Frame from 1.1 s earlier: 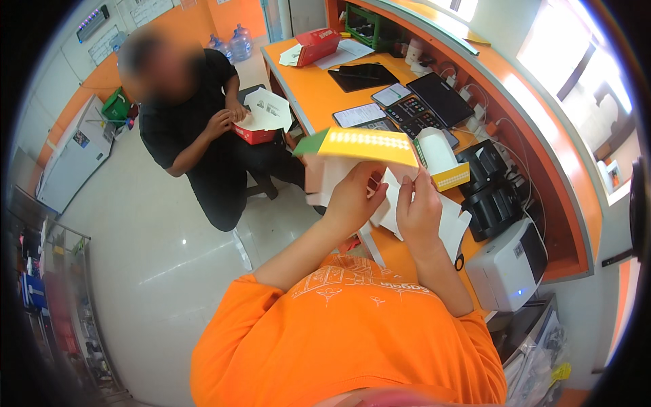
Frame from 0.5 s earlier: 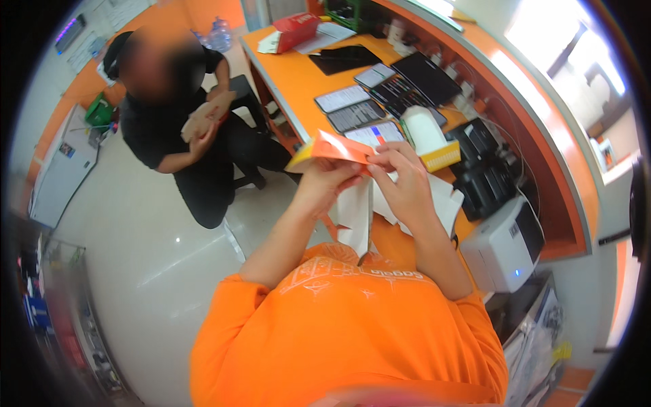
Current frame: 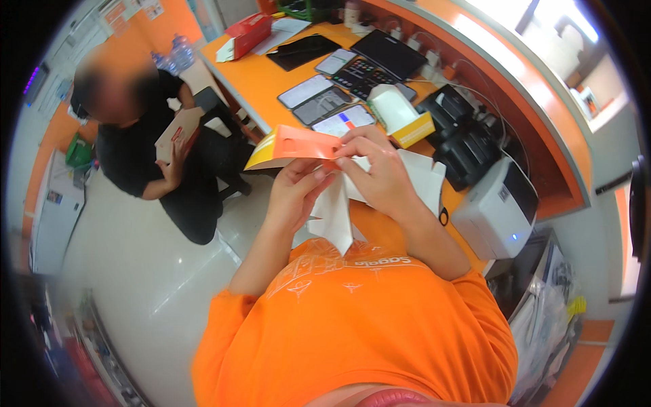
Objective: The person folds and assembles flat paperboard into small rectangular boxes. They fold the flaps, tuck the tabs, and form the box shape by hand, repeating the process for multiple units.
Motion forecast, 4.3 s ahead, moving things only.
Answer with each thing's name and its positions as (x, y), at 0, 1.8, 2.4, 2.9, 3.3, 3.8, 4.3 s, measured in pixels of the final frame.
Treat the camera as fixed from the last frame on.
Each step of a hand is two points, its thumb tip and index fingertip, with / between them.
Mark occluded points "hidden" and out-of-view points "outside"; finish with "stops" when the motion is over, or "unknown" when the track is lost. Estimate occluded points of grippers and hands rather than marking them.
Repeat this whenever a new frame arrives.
green, yellow and orange paperboard box: (310, 168) (319, 128) (341, 120) (308, 167) (292, 153) (281, 141) (306, 134)
left hand: (321, 171)/(323, 151) (363, 201)/(363, 161) (348, 179)/(344, 176) (349, 172)/(350, 169) (343, 156)/(349, 148) (329, 138)/(333, 120) (320, 138)/(323, 127)
right hand: (341, 163)/(340, 157) (352, 165)/(358, 136) (369, 160)/(369, 151) (367, 172)/(365, 168) (363, 158)/(366, 155) (348, 158)/(340, 128) (348, 176)/(348, 137)

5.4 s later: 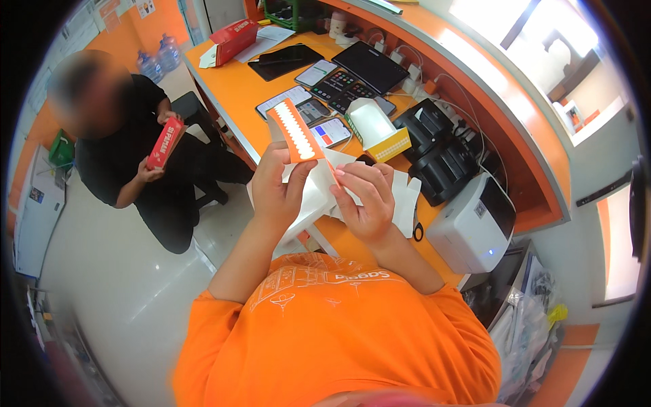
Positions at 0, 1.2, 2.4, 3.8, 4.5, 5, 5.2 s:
green, yellow and orange paperboard box: (297, 158) (297, 156) (308, 163) (300, 158) (305, 162) (287, 164) (282, 170)
left hand: (313, 163)/(305, 156) (312, 168)/(301, 168) (317, 178)/(317, 160) (327, 180)/(330, 156) (318, 174)/(306, 141) (304, 163)/(308, 152) (317, 174)/(312, 154)
right hand: (334, 183)/(339, 175) (335, 179)/(335, 171) (333, 177)/(339, 170) (335, 169)/(340, 152) (313, 209)/(317, 159) (312, 206)/(318, 152) (318, 196)/(310, 154)

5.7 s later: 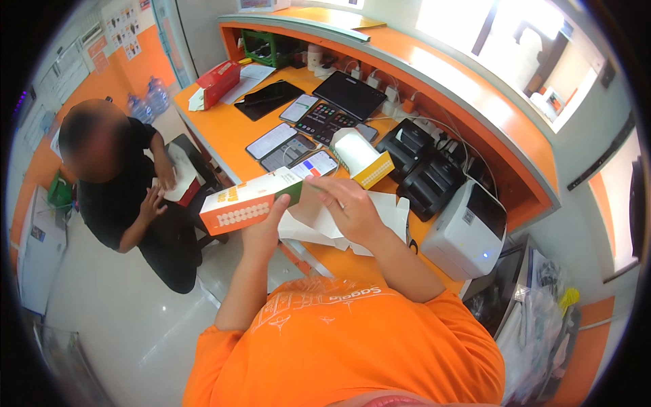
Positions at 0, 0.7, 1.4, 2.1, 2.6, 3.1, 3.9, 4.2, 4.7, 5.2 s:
green, yellow and orange paperboard box: (270, 201) (257, 198) (266, 226) (265, 199) (269, 193) (261, 204) (256, 191) (276, 213) (281, 218) (275, 210)
left hand: (282, 195)/(273, 181) (299, 200)/(292, 186) (296, 223)/(288, 198) (243, 192)/(252, 181) (276, 199)/(274, 184) (277, 202)/(280, 189) (308, 232)/(311, 207) (316, 221)/(311, 210) (307, 211)/(307, 206) (310, 214)/(306, 201)
right hand: (318, 200)/(311, 184) (317, 204)/(323, 199) (311, 221)/(316, 206) (306, 231)/(307, 201) (312, 220)/(296, 207) (309, 235)/(309, 221) (310, 220)/(316, 186) (319, 207)/(318, 196) (320, 206)/(320, 204) (318, 205)/(318, 203)

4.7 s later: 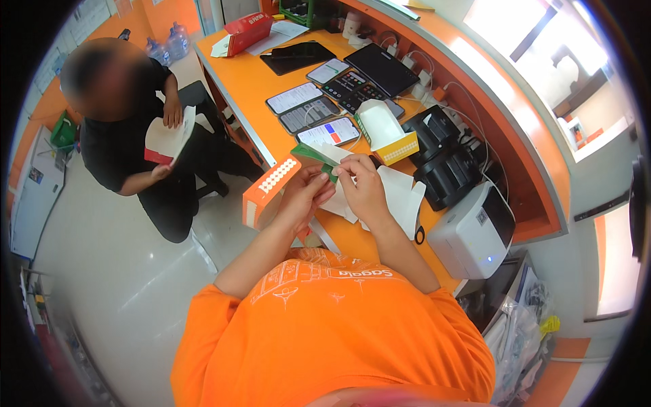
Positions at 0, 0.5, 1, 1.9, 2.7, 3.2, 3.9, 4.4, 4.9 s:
green, yellow and orange paperboard box: (295, 178) (292, 167) (291, 171) (281, 169) (288, 164) (322, 137) (322, 147) (311, 137) (364, 172)
left hand: (323, 175)/(324, 170) (328, 178)/(325, 164) (330, 177)/(326, 162) (326, 178)/(326, 163) (324, 173)/(317, 157) (284, 156)/(291, 139) (299, 161)/(312, 146) (285, 150)/(291, 138) (314, 216)/(324, 218)
right hand: (339, 172)/(339, 171) (340, 171)/(339, 169) (341, 177)/(344, 169) (335, 172)/(340, 168) (334, 185)/(333, 167) (339, 185)/(359, 157) (327, 181)/(336, 160) (332, 182)/(355, 138) (418, 140)/(386, 127)

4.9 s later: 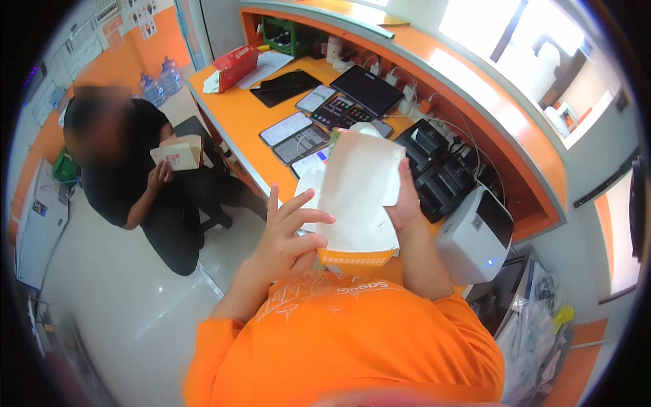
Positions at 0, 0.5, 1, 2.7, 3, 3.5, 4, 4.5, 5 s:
green, yellow and orange paperboard box: (356, 195) (352, 283) (338, 239) (274, 222) (300, 208) (286, 227) (296, 226) (309, 217) (365, 116)
green, yellow and orange paperboard box: (363, 129) (363, 129) (363, 129) (249, 194) (277, 182) (281, 173) (293, 196) (306, 184) (371, 116)
left hand: (311, 242)/(320, 242) (309, 278)/(327, 221) (307, 202)/(303, 185) (249, 222)/(252, 215) (284, 223)/(274, 206) (273, 233)/(270, 217) (280, 232)/(268, 211) (285, 234)/(287, 219) (305, 253)/(302, 232)
right hand: (403, 159)/(372, 150) (424, 237)/(353, 205) (343, 193)/(342, 186) (303, 271)/(297, 268) (308, 270)/(305, 259) (319, 223)/(315, 205) (319, 223)/(321, 208) (331, 214)/(324, 209) (374, 193)/(386, 176)

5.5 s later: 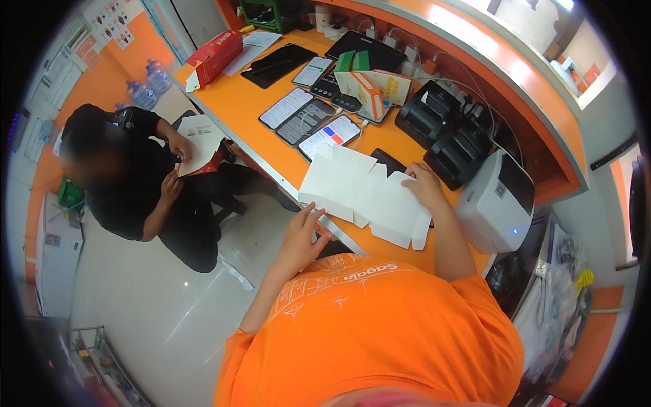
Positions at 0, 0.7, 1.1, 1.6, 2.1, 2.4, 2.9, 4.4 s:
flat white paperboard box blank: (366, 195) (379, 180) (390, 191) (390, 179) (359, 191) (362, 182) (351, 186) (363, 189)
left hand: (326, 237)/(322, 213) (327, 239)/(326, 222) (327, 239)/(328, 222) (328, 240)/(327, 221) (337, 211)/(333, 196) (340, 207)/(337, 200) (341, 208)/(320, 187) (337, 200)/(330, 176)
right hand: (404, 183)/(407, 174) (424, 169)/(429, 165) (429, 171)/(426, 162) (425, 160)/(417, 152) (387, 206)/(388, 180) (366, 239)/(358, 207) (378, 212)/(369, 207) (352, 212)/(353, 197)

